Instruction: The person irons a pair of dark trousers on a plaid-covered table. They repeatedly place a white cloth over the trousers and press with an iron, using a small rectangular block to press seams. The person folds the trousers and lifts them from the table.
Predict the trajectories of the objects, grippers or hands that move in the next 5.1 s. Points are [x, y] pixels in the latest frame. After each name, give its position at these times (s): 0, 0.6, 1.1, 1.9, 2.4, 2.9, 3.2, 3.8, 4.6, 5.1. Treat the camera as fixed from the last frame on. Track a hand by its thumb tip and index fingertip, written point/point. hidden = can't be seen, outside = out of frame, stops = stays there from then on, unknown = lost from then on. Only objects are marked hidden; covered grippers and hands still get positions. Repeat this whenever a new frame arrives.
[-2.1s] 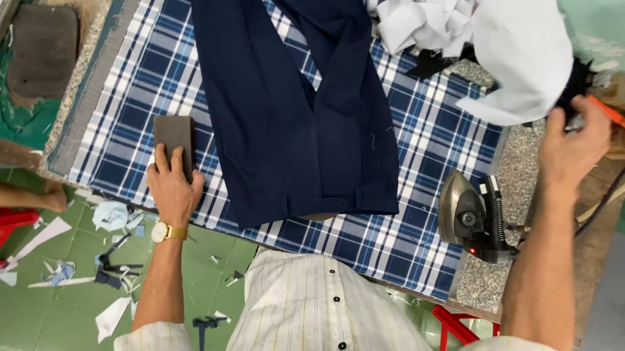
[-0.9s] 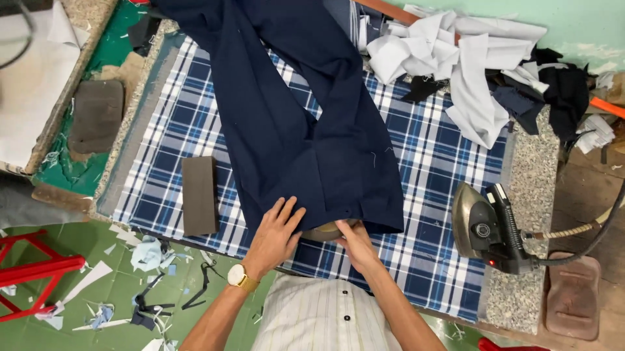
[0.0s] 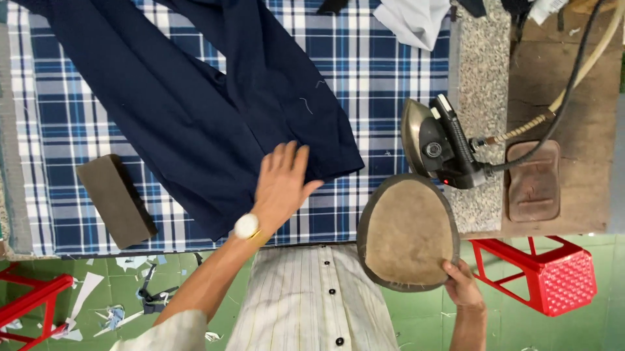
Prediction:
dark navy trousers: [244, 122] [221, 103] [182, 110] [18, 228] [92, 97] [67, 44] [194, 96] [190, 103] [190, 103] [176, 94]
oval tan pressing pad: [408, 232] [380, 212] [361, 180] [361, 180] [361, 180] [361, 180] [361, 180] [361, 180] [360, 182] [299, 197]
left hand: [322, 183]/[305, 149] [283, 129]/[294, 120] [136, 178]/[152, 154] outside outside outside [192, 231]/[176, 223] [202, 236]/[190, 226] [244, 174]/[244, 158] [217, 167]/[212, 151]
right hand: [446, 261]/[434, 253] [421, 233]/[418, 217] [378, 199]/[381, 183] [239, 209]/[236, 197] [203, 12]/[192, 9] [307, 24]/outside [316, 135]/[304, 124] [373, 186]/[389, 168] [396, 206]/[404, 194] [335, 196]/[340, 181]

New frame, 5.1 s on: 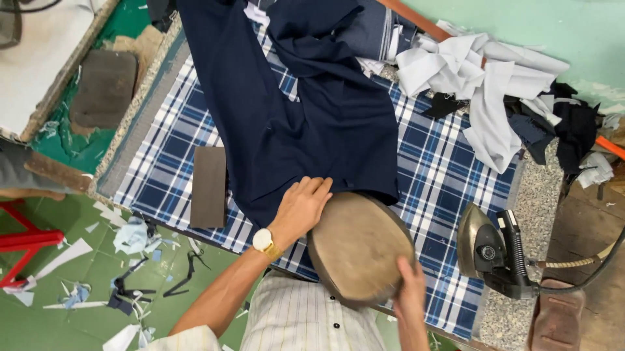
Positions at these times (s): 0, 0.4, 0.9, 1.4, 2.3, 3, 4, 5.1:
white pressing cloth: [419, 70] [419, 70] [419, 70] [419, 70] [419, 70] [419, 70] [421, 232] [338, 158]
left hand: [329, 194]/[330, 180] [330, 226]/[330, 208] [303, 159]/[295, 136] [289, 125]/[281, 108] [298, 126]/[292, 107] [326, 140]/[320, 119] [397, 230]/[415, 213] [283, 118]/[286, 123]
right hand: [400, 259]/[402, 249] [335, 227]/[331, 231] [368, 169]/[367, 151] [355, 155]/[357, 135] [340, 148]/[345, 125] [393, 111]/[403, 96] [423, 262]/[406, 251] [347, 252]/[340, 235]

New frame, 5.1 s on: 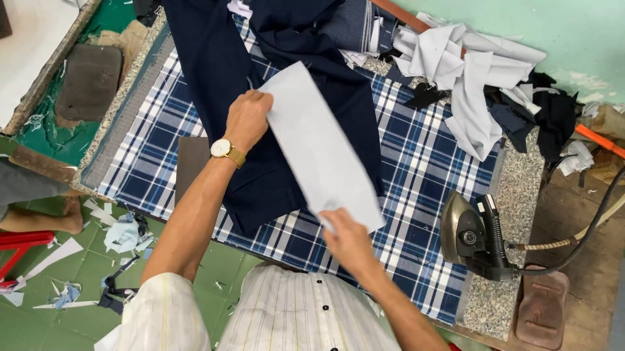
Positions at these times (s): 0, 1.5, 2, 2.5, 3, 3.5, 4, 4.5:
steam iron: [474, 237] [323, 181] [289, 149] [294, 153] [334, 203] [441, 279] [588, 318] [570, 308]
rectangular brown block: [191, 168] [191, 168] [191, 168] [192, 170] [257, 163] [308, 160] [318, 153] [313, 156]
white pressing cloth: [320, 146] [290, 147] stops
left hand: [262, 104]/[265, 109] [293, 199]/[253, 161] [290, 197]/[251, 161] [212, 187]/[186, 165] [283, 178]/[257, 153] [328, 176]/[309, 152] stops
right hand: [325, 234]/[317, 216] [300, 159]/[314, 142] [267, 120]/[283, 117] [271, 126]/[290, 125] [307, 179]/[321, 179] [427, 256]/[427, 253] [601, 294]/[597, 315] [592, 282]/[604, 296]

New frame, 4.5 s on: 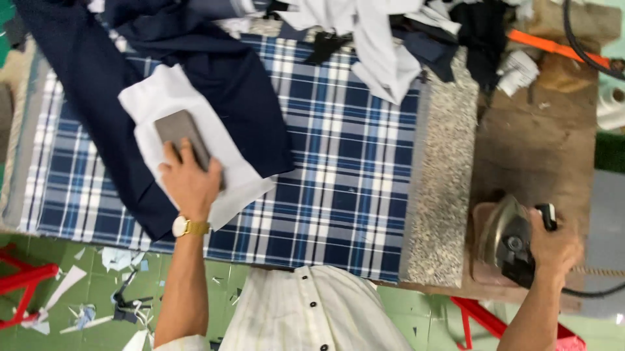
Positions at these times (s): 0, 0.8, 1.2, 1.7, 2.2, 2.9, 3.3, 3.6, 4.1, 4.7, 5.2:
steam iron: [516, 242] [503, 246] stops
rectangular brown block: [186, 146] [88, 190] [63, 181] [42, 187] stops
white pressing cloth: [190, 141] [196, 149] [265, 48] [357, 62] [357, 62] [357, 62] [357, 62] [357, 62] [357, 62] [357, 62] [243, 187]
left hand: [213, 160]/[185, 140] [128, 199]/[96, 186] [102, 196]/[78, 180] [131, 200]/[101, 184] [163, 215]/[155, 189] [171, 213]/[156, 187] [172, 165]/[156, 149] [164, 168]/[145, 150] [196, 189]/[175, 161] [164, 202]/[148, 186] [192, 286]/[199, 215]
right hand: [536, 210]/[553, 222] [239, 197]/[244, 203] [307, 10]/[315, 6] [324, 165]/[321, 168] [210, 193]/[227, 178] [277, 185]/[274, 185] [228, 176]/[227, 154] [228, 177]/[229, 151] [222, 193]/[222, 163] [362, 89]/[367, 86] [228, 290]/[229, 316]

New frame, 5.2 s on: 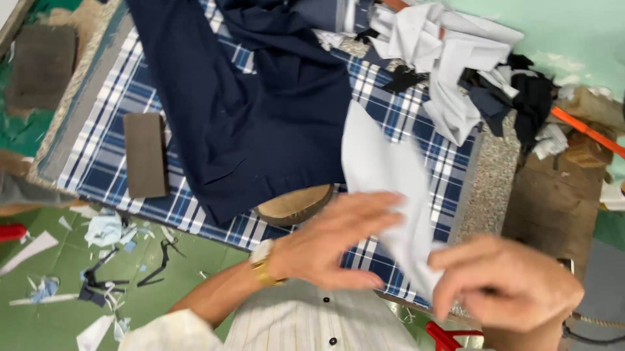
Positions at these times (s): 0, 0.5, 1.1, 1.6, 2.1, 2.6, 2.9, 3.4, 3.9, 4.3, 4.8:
steam iron: [531, 287] [531, 287] [531, 287] [531, 287] [531, 287] [531, 287] [531, 287] [531, 287] [531, 287] [541, 285] [509, 281]
white pressing cloth: [393, 195] [386, 289] [405, 281] [278, 149] [281, 182] stops
left hand: [377, 281]/[394, 216] [331, 283]/[344, 277] [305, 248]/[302, 255] [161, 187]/[186, 176] [228, 234]/[233, 215] [288, 190]/[269, 165] [288, 193]/[268, 166] [266, 216]/[247, 192] [254, 232]/[240, 216] [242, 237]/[231, 227] [163, 215]/[141, 206]
right hand: [452, 290]/[440, 314] [450, 317]/[435, 330] [485, 284]/[471, 294] [417, 131]/[407, 124] [375, 185]/[367, 167] [298, 186]/[299, 159] [300, 188]/[300, 158] [485, 221]/[499, 214] [547, 271]/[583, 270] [550, 268]/[555, 275] [506, 265]/[521, 259]

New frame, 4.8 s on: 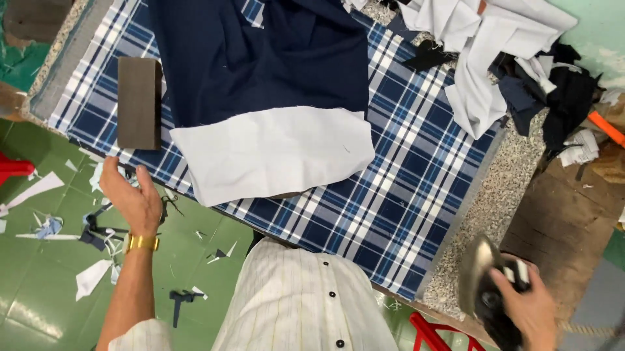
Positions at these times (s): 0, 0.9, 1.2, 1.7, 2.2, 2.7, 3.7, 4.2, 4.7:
steam iron: [493, 291] [243, 135] [257, 137] [277, 163] [297, 193] [390, 255] [537, 304] [523, 297] [523, 297]
rectangular brown block: [139, 103] [128, 81] [124, 75] [129, 78] [258, 126] [287, 149] [295, 150] [280, 150] [267, 146]
left hand: [139, 168]/[117, 156] [146, 98]/[125, 96] [154, 93]/[117, 83] [157, 102]/[119, 76] [251, 169]/[249, 132] [275, 173]/[289, 153] [278, 174]/[294, 150] [275, 176]/[289, 152] [272, 171]/[281, 149]
right hand: [494, 273]/[512, 269] [217, 161]/[233, 152] [230, 172]/[241, 162] [242, 196]/[251, 185] [253, 219]/[266, 215] [366, 255]/[378, 243] [565, 278]/[582, 288] [321, 182]/[342, 167] [308, 169]/[313, 171]

